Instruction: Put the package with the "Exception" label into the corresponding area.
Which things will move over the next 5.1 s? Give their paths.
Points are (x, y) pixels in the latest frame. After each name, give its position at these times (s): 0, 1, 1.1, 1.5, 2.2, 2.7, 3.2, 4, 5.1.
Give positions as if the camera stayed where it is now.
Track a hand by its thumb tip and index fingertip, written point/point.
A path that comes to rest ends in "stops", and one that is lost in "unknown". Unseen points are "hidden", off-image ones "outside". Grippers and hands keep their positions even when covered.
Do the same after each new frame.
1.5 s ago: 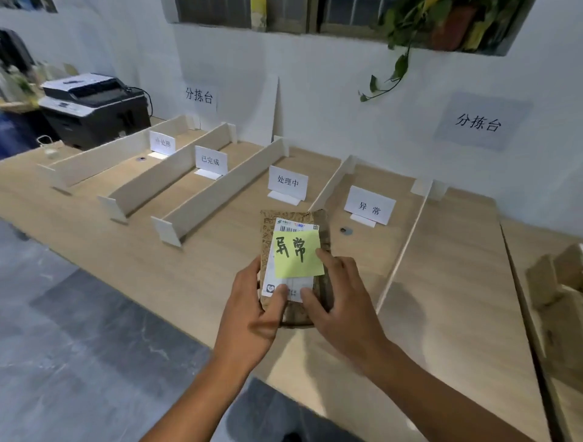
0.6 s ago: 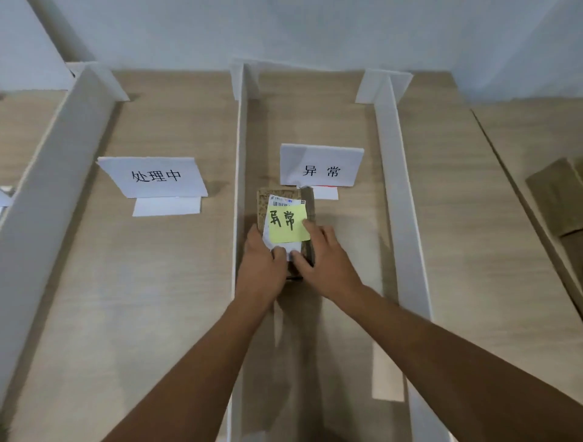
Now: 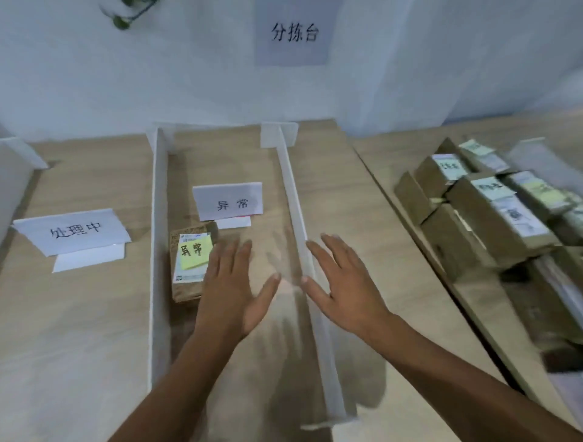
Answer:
black-printed cardboard box with green Exception note: hidden outside outside outside outside outside outside (192, 250) hidden
left hand: (277, 273)/(246, 244) outside outside outside outside unknown
right hand: (306, 276)/(313, 241) outside outside outside outside unknown

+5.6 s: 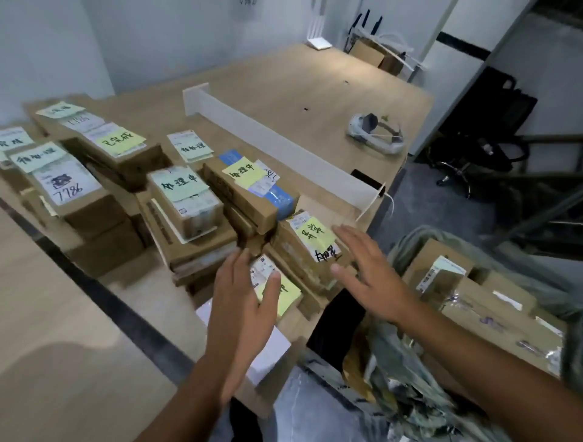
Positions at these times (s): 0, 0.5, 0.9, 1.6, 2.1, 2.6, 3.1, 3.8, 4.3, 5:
narrow box with yellow Exception note and marker writing: (312, 246) (312, 239) (344, 236) hidden hidden outside outside outside stops
left hand: (273, 270)/(247, 245) (325, 250)/(297, 237) (354, 255)/(324, 222) unknown
right hand: (332, 263)/(333, 225) (330, 253)/(324, 225) (362, 252)/(348, 214) unknown

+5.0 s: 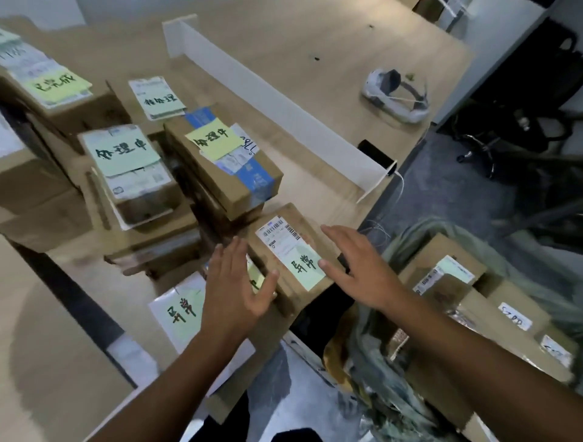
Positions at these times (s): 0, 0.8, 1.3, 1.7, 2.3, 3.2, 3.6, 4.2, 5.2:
wide cardboard box with barcode label and green Exception note: (291, 255) (305, 257) (322, 257) outside hidden outside outside outside outside
left hand: (275, 268)/(243, 240) (306, 251)/(260, 229) (319, 268)/(262, 224) outside unknown
right hand: (320, 259)/(324, 225) (316, 249)/(316, 218) (344, 262)/(340, 204) outside unknown

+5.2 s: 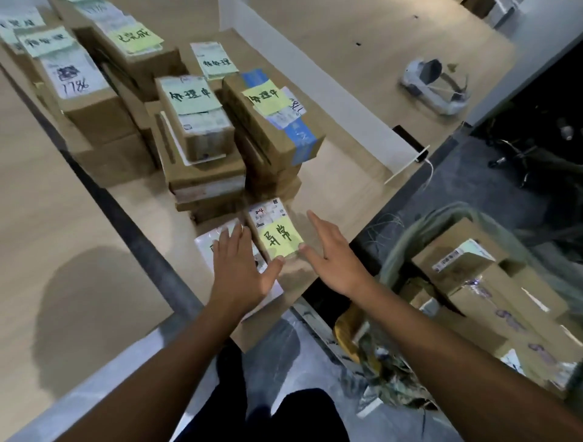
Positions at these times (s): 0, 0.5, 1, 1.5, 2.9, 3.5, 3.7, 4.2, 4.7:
small box with yellow Exception note and red numbers: (274, 231) (284, 226) (209, 250) hidden outside outside stops
left hand: (278, 255)/(243, 225) (288, 233)/(256, 213) (218, 285)/(160, 230) unknown
right hand: (300, 243)/(309, 210) (291, 232)/(288, 212) (230, 278)/(217, 189) unknown

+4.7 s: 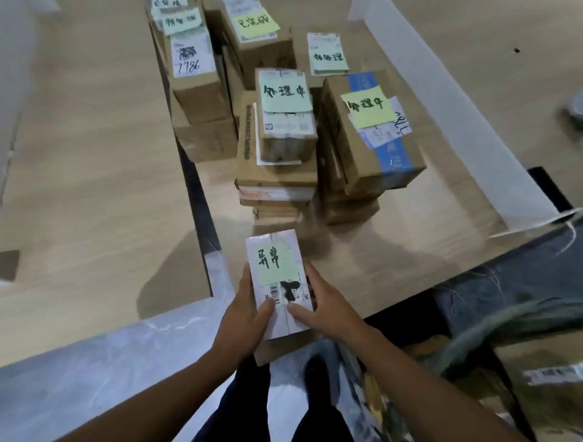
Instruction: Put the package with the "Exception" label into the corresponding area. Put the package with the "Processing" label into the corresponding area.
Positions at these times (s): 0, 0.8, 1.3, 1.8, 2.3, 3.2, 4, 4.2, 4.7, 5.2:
white box with green Exception note: (279, 283) outside outside outside outside hidden hidden hidden outside outside
small box with green Processing note: (285, 111) (285, 111) (285, 111) (285, 111) (285, 111) (285, 111) (294, 111) (272, 75) outside hidden
left hand: (275, 293)/(257, 258) outside outside outside outside (64, 200)/(97, 123) (284, 113)/(268, 82) (262, 84)/(253, 47) unknown
right hand: (287, 304)/(293, 256) outside outside outside outside (184, 219)/(231, 150) (296, 113)/(317, 83) (280, 82)/(297, 46) outside unknown

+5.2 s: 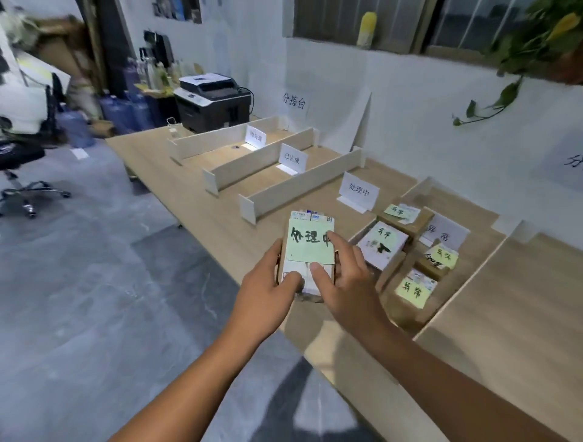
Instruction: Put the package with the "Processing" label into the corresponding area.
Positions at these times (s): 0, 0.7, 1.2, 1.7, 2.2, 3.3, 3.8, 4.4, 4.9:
small box with green Processing note: (308, 253) (301, 189) (313, 189) (313, 187) hidden hidden hidden (308, 195) (308, 195)
blue-taped box with yellow Processing note: outside outside outside outside outside outside outside outside (378, 318)
left hand: (297, 275)/(307, 240) (289, 189)/(298, 176) (300, 186)/(309, 182) (311, 184)/(313, 178) (425, 235)/(432, 223) outside outside outside (368, 354)/(343, 307)
right hand: (316, 264)/(328, 233) (299, 193)/(312, 181) (308, 192)/(321, 187) (319, 188)/(332, 184) (443, 254)/(476, 251) unknown

